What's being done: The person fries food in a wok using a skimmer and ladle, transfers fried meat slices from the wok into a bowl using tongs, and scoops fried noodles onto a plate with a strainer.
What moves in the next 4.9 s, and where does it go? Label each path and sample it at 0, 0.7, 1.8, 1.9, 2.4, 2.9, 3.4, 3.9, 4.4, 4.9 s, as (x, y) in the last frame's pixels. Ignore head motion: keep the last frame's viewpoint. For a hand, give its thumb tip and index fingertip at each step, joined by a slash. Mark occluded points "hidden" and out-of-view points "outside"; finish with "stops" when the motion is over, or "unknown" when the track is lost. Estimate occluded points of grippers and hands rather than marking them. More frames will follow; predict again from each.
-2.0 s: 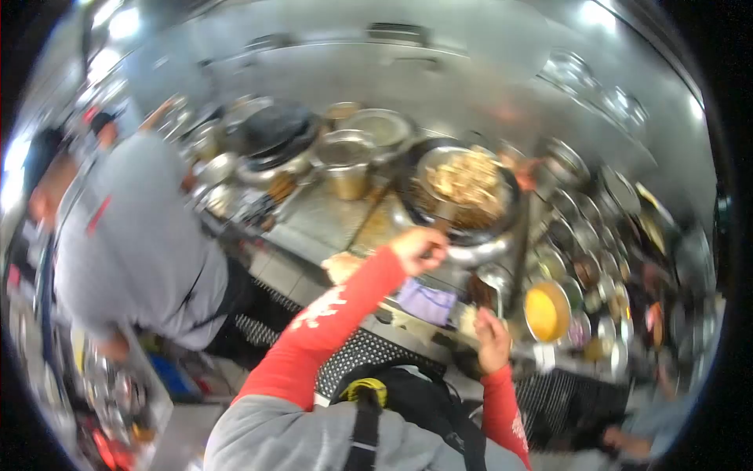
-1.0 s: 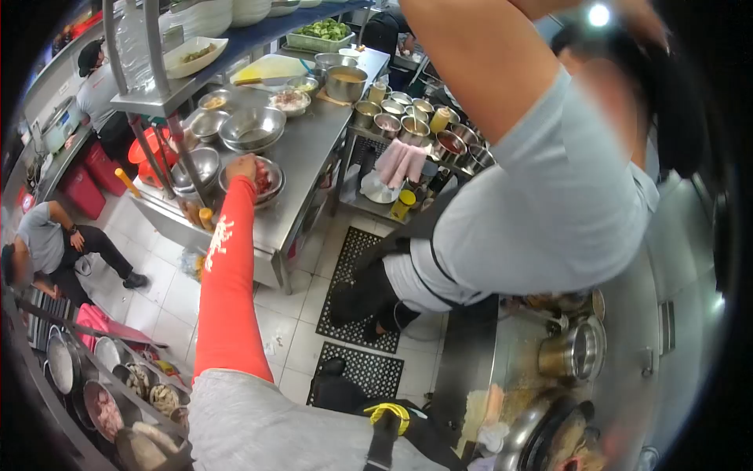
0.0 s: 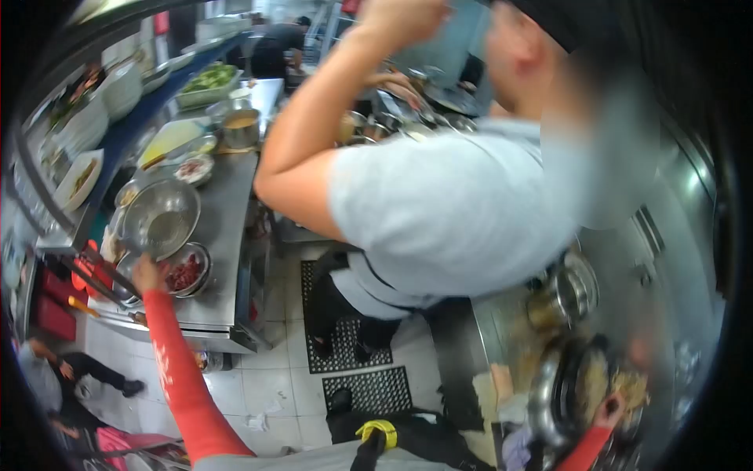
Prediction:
mesh skimmer with wooden handle: (626, 392) (605, 405) (577, 366) (585, 365) (587, 380) (537, 374) (529, 368) stops
steel mixing bowl: (160, 219) (488, 403) (548, 356) (547, 353) (532, 363) (376, 404) (126, 375) (133, 372) (152, 371) (162, 245)
batch of fried meat strips: (632, 387) (627, 397) (559, 353) (547, 348) (526, 358) (366, 394) (125, 373) (132, 368) (155, 365) (161, 246)
left hand: (146, 250)/(149, 251) (447, 411)/(451, 403) (528, 356)/(525, 358) (523, 355)/(521, 355) (503, 371)/(503, 370) (335, 432)/(331, 434) (142, 416)/(140, 416) (129, 412)/(129, 416) (136, 419)/(132, 419) (139, 289)/(140, 284)
right hand: (618, 398)/(620, 397) (603, 444)/(599, 438) (562, 433)/(562, 432) (567, 437)/(568, 436) (567, 445)/(564, 435) (526, 418)/(521, 416) (497, 394)/(489, 396) (358, 336)/(364, 309) (227, 205)/(219, 165) (323, 166)/(321, 136)

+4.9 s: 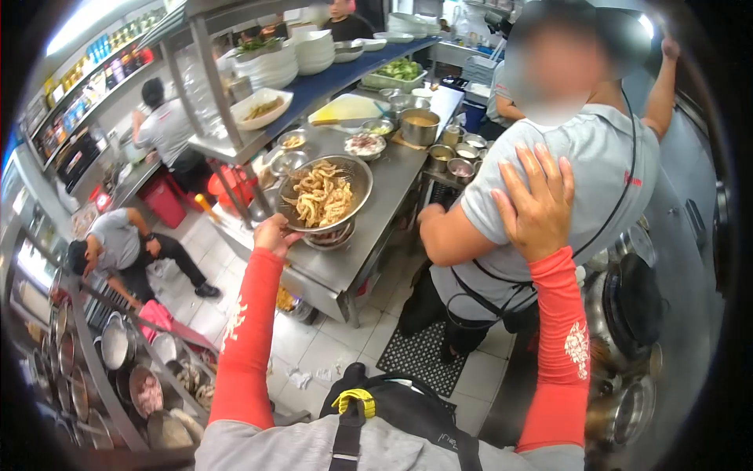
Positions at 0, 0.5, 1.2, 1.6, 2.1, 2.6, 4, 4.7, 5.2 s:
mesh skimmer with wooden handle: (556, 461) (556, 461) (556, 461) (552, 465) (553, 459) (553, 459) outside outside outside
steel mixing bowl: (324, 194) (322, 169) (330, 170) (330, 170) (330, 170) (330, 170) hidden hidden hidden
batch of fried meat strips: (321, 194) (322, 167) (329, 168) (329, 168) (329, 168) (329, 168) hidden hidden hidden
left hand: (284, 218)/(288, 215) (311, 178)/(309, 170) (455, 419)/(459, 416) outside (434, 340)/(432, 330) (467, 379)/(467, 380) outside outside outside
right hand: (502, 193)/(510, 168) (482, 209)/(494, 188) outside outside outside outside outside outside outside

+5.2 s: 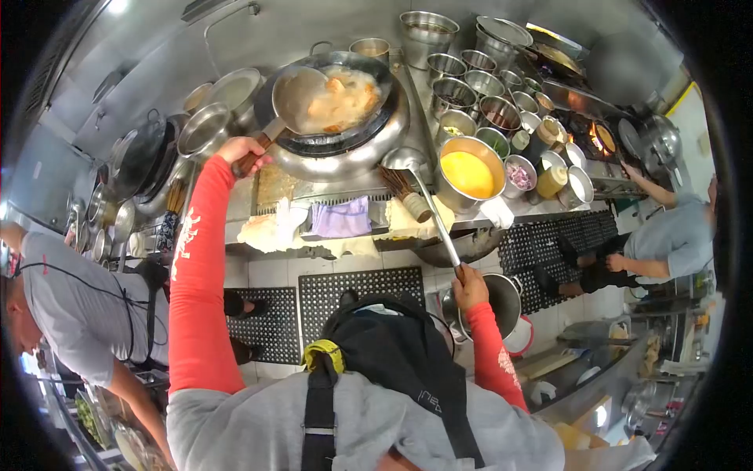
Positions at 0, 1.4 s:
mesh skimmer with wooden handle: (294, 106) (322, 104)
left hand: (261, 149)/(265, 147) (267, 167)/(269, 137)
right hand: (457, 281)/(464, 265) (448, 265)/(455, 256)

